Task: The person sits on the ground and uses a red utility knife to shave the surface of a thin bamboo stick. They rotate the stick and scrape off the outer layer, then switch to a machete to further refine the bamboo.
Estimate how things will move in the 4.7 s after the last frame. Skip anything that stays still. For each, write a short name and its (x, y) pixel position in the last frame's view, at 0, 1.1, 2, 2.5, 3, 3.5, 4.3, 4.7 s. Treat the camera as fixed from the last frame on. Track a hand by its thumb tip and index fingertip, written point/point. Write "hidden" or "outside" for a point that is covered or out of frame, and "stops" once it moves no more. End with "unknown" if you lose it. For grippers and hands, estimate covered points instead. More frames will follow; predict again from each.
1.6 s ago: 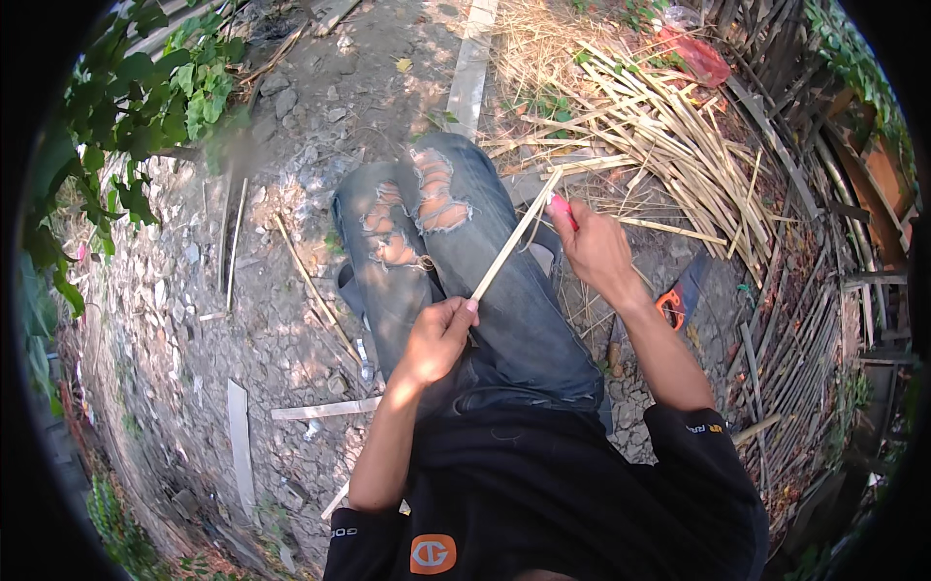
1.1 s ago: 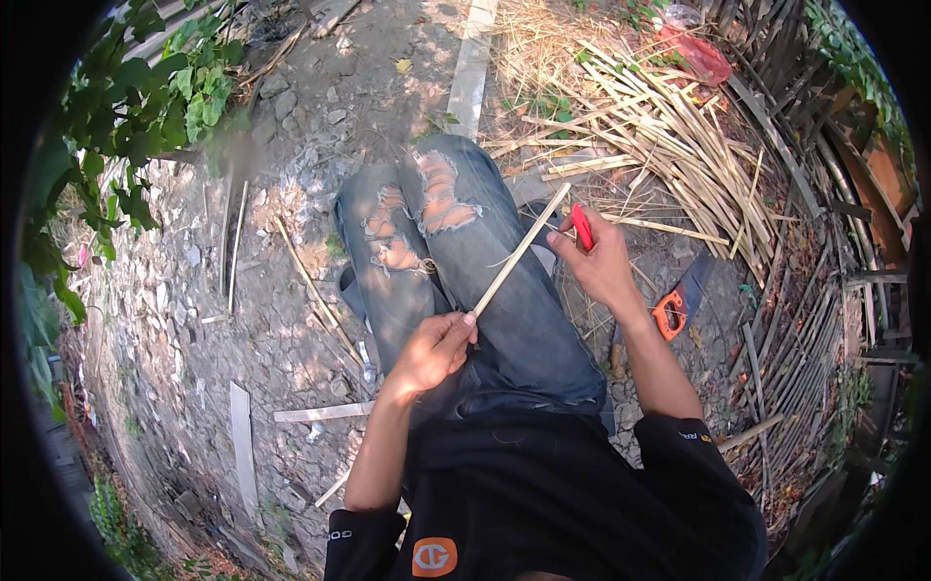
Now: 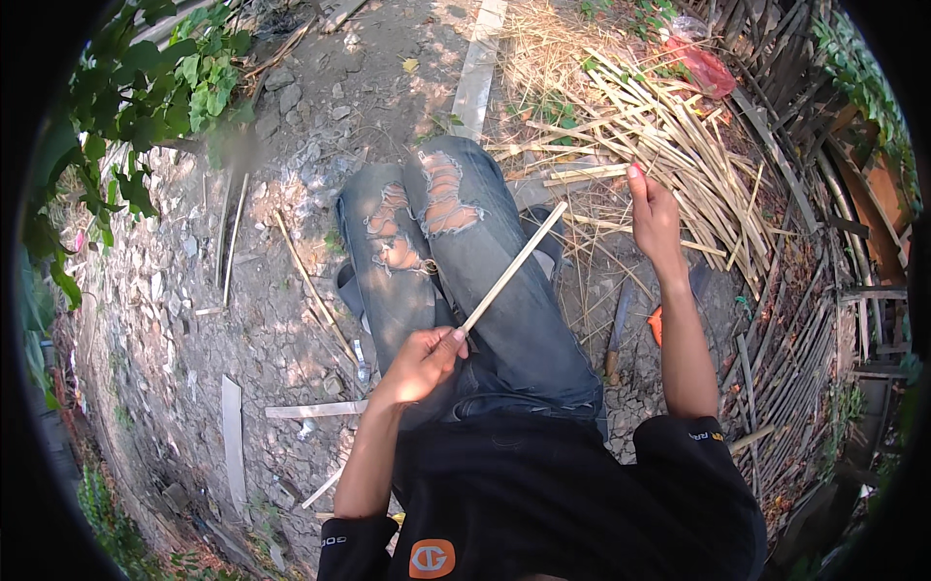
thin bamboo stick: (463, 331) (482, 300) (435, 347) (467, 300) (468, 300) (469, 299) (479, 290) (452, 320)
red utility knife: (639, 173) (512, 298) (661, 163) (524, 210) (514, 213) (517, 214) (516, 275) (613, 188)
left hand: (462, 329)/(463, 356) (477, 295)/(486, 331) (429, 344)/(430, 376) (465, 303)/(465, 327) (468, 301)/(468, 326) (470, 299)/(469, 327) (478, 294)/(476, 317) (452, 320)/(457, 353)
right hand: (631, 173)/(633, 205) (505, 297)/(542, 299) (655, 150)/(656, 184) (508, 218)/(546, 217) (502, 223)/(536, 215) (504, 224)/(538, 217) (504, 284)/(535, 281) (604, 188)/(612, 211)

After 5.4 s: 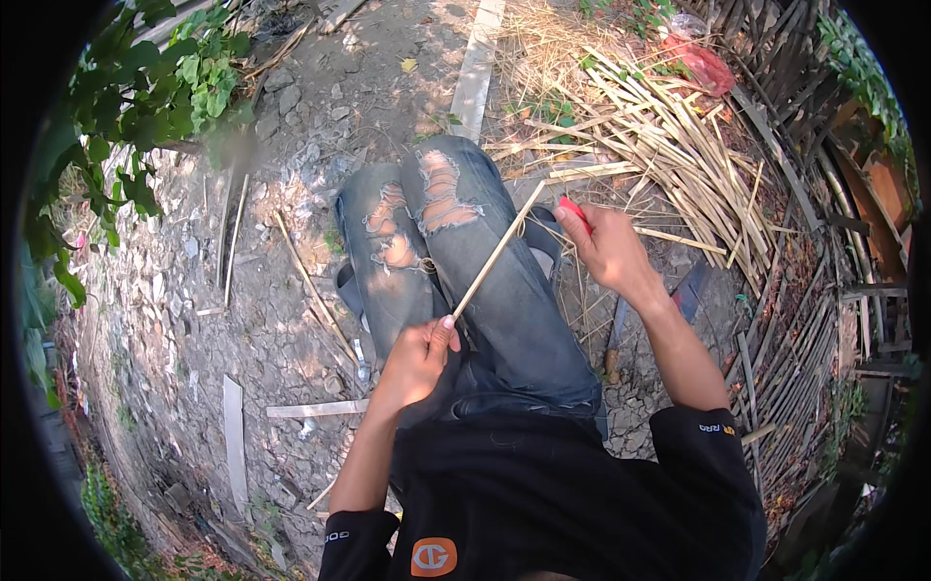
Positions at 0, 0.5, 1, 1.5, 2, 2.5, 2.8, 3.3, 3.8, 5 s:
thin bamboo stick: (452, 320) (446, 319) (455, 310) (467, 302) (448, 318) (443, 317) (446, 320) (443, 313) (439, 316) (434, 320)
red utility knife: (575, 214) (625, 161) (562, 194) (519, 269) (631, 179) (575, 186) (566, 214) (623, 165) (551, 250) (544, 221)
left hand: (449, 321)/(450, 356) (445, 317)/(443, 348) (458, 305)/(452, 327) (474, 295)/(465, 316) (455, 322)/(443, 339) (453, 314)/(440, 335) (451, 313)/(446, 343) (452, 308)/(439, 333) (446, 313)/(434, 330) (446, 317)/(437, 333)
right hand: (559, 213)/(581, 238) (610, 155)/(620, 189) (548, 192)/(572, 212) (503, 275)/(539, 279) (622, 178)/(624, 210) (564, 182)/(577, 208) (552, 216)/(570, 236) (615, 157)/(619, 190) (521, 268)/(543, 276) (531, 224)/(557, 237)

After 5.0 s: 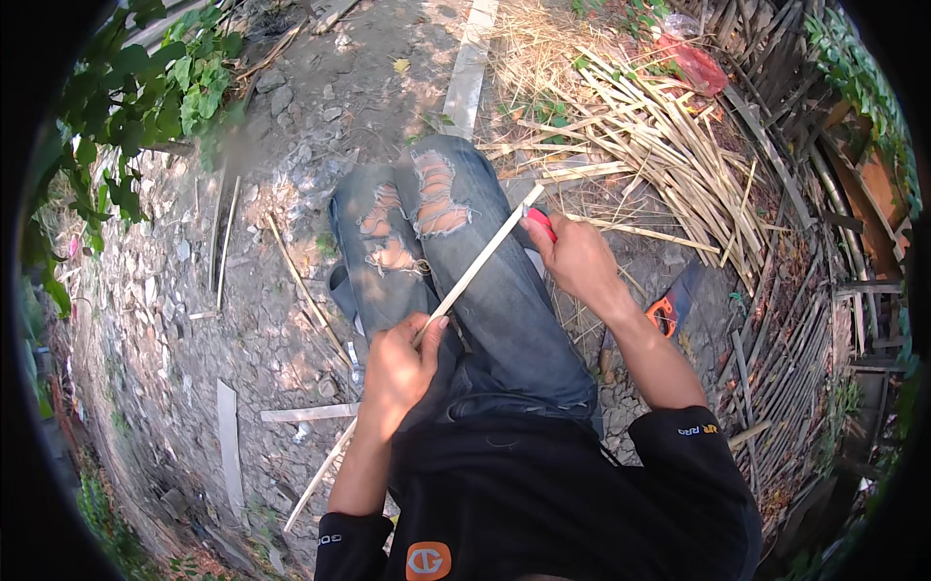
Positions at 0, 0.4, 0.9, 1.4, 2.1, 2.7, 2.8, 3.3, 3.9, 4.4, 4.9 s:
thin bamboo stick: (431, 322) (434, 320) (434, 322) (441, 316) (443, 315) (435, 318) (432, 318) (433, 317) (422, 326) (421, 324) (434, 299)
red utility knife: (541, 222) (514, 265) (522, 253) (528, 261) (520, 265) (519, 257) (558, 199) (570, 198) (602, 177) (571, 187) (526, 215)
left hand: (442, 319)/(433, 336) (442, 320)/(438, 322) (442, 323)/(437, 322) (442, 323)/(440, 308) (441, 325)/(445, 303) (426, 335)/(432, 306) (423, 337)/(430, 307) (423, 337)/(431, 304) (424, 330)/(422, 317) (428, 330)/(424, 320) (444, 304)/(436, 289)
right hand: (528, 225)/(553, 239) (509, 258)/(541, 267) (509, 258)/(533, 265) (513, 266)/(543, 276) (509, 260)/(537, 275) (507, 260)/(536, 270) (549, 196)/(568, 223) (561, 191)/(576, 224) (593, 171)/(600, 204) (548, 191)/(566, 213) (515, 210)/(542, 218)

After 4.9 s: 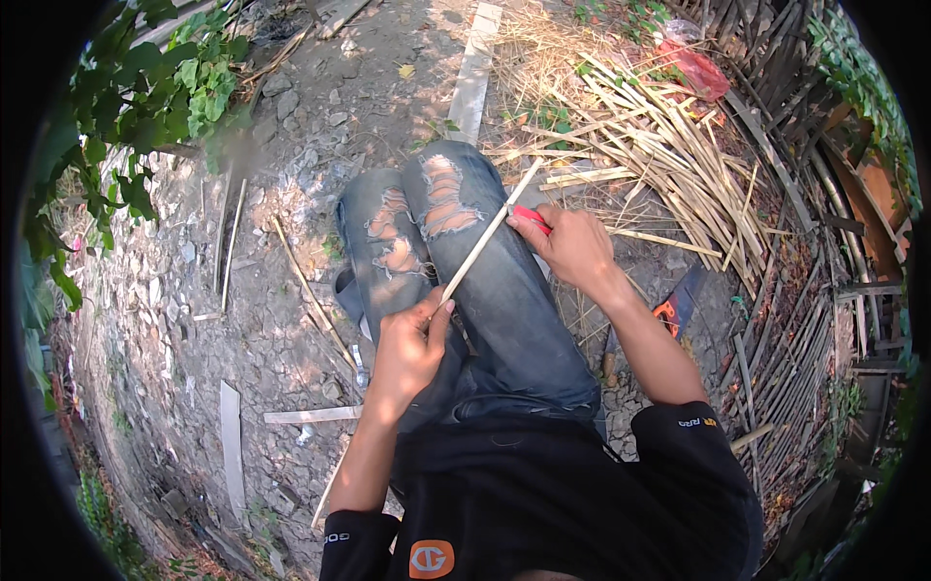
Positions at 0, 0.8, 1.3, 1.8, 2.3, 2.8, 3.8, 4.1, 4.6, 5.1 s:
thin bamboo stick: (441, 302) (421, 336) (415, 341) (415, 335) (419, 335) (424, 325) (417, 339) (434, 315) (458, 288) (151, 286)
red utility knife: (531, 219) (607, 169) (590, 174) (518, 233) (509, 253) (516, 229) (616, 160) (534, 188) (518, 215) (483, 262)
left hand: (450, 307)/(442, 292) (426, 343)/(436, 332) (419, 344)/(427, 330) (421, 338)/(420, 323) (421, 342)/(434, 341) (425, 327)/(445, 341) (417, 341)/(435, 353) (437, 313)/(454, 325) (458, 290)/(476, 300) (87, 354)/(84, 305)
right hand: (520, 214)/(546, 223) (593, 162)/(601, 194) (582, 171)/(594, 206) (502, 238)/(536, 250) (499, 248)/(530, 257) (501, 232)/(533, 241) (612, 152)/(614, 191) (498, 195)/(513, 216) (471, 254)/(497, 235) (437, 286)/(434, 265)

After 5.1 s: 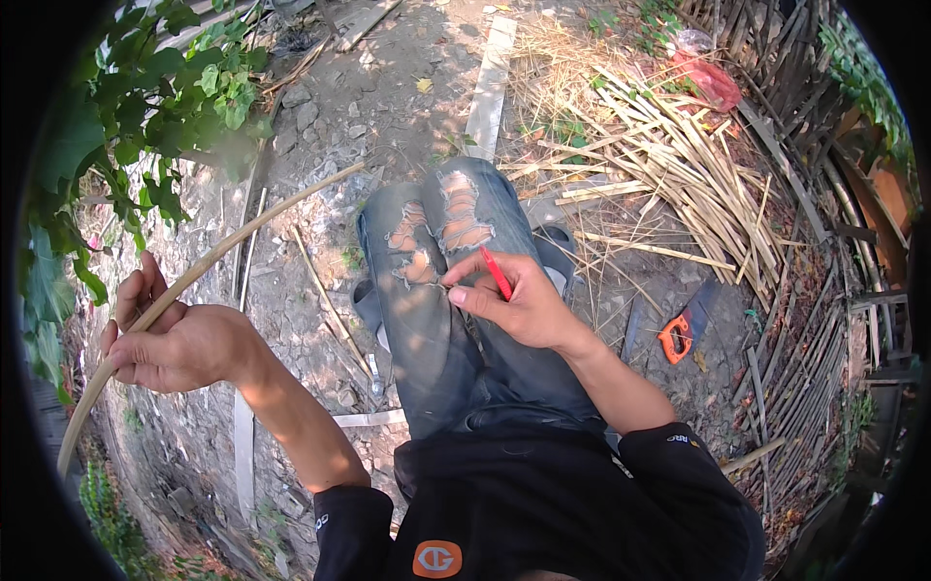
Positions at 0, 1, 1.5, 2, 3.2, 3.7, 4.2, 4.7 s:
thin bamboo stick: (177, 288) (550, 234) (548, 209) (548, 205) (554, 206) (532, 236) (521, 294) (539, 239)
red utility knife: (498, 275) (605, 188) (549, 273) (535, 296) (540, 293) (518, 306) (663, 203) (609, 225)
left hand: (111, 348)/(110, 301) (462, 364)/(489, 343) (501, 312)/(505, 314) (505, 300)/(508, 303) (507, 307)/(512, 299) (483, 335)/(485, 330) (414, 435)/(421, 429) (467, 353)/(482, 357)
right hand: (453, 297)/(450, 277) (583, 156)/(565, 155) (542, 275)/(553, 273) (522, 302)/(544, 305) (527, 297)/(549, 306) (504, 312)/(534, 313) (658, 199)/(659, 225) (602, 226)/(606, 249)

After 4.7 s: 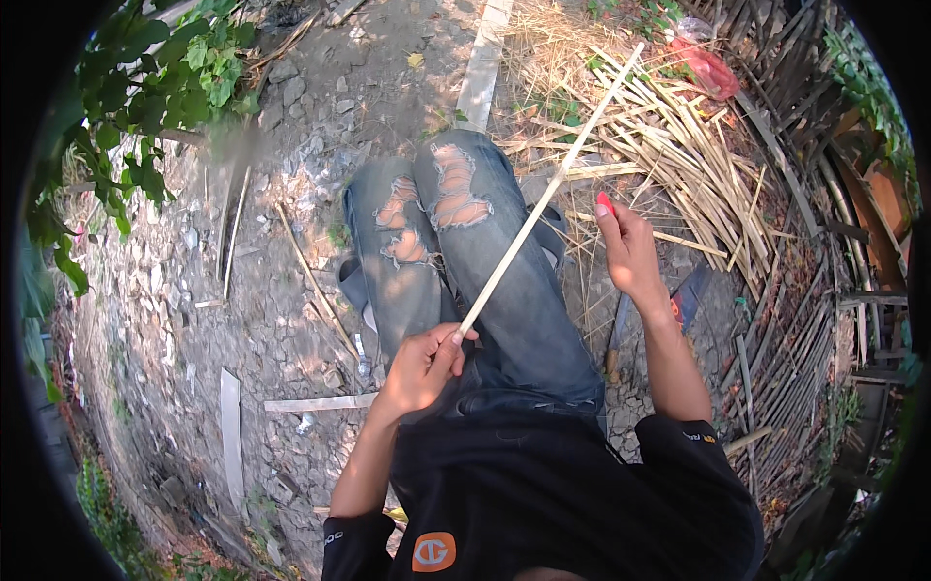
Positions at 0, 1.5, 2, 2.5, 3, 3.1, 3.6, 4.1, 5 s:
thin bamboo stick: (534, 218) (532, 220) (525, 256) (530, 235) (513, 264) (521, 258) (531, 236) (536, 226) (528, 235)
red utility knife: (607, 206) (513, 298) (608, 213) (531, 272) (681, 180) (681, 177) (583, 203) (586, 196) (542, 250)
left hand: (458, 336)/(473, 340) (482, 325)/(478, 311) (441, 385)/(435, 374) (456, 361)/(449, 346) (411, 396)/(408, 382) (424, 397)/(422, 386) (440, 357)/(449, 367) (464, 342)/(467, 326) (467, 348)/(473, 342)
right hand: (600, 206)/(602, 231) (503, 301)/(533, 301) (596, 208)/(607, 232) (523, 273)/(551, 280) (673, 170)/(671, 197) (676, 176)/(672, 199) (556, 204)/(563, 209) (559, 191)/(568, 204) (534, 254)/(556, 267)

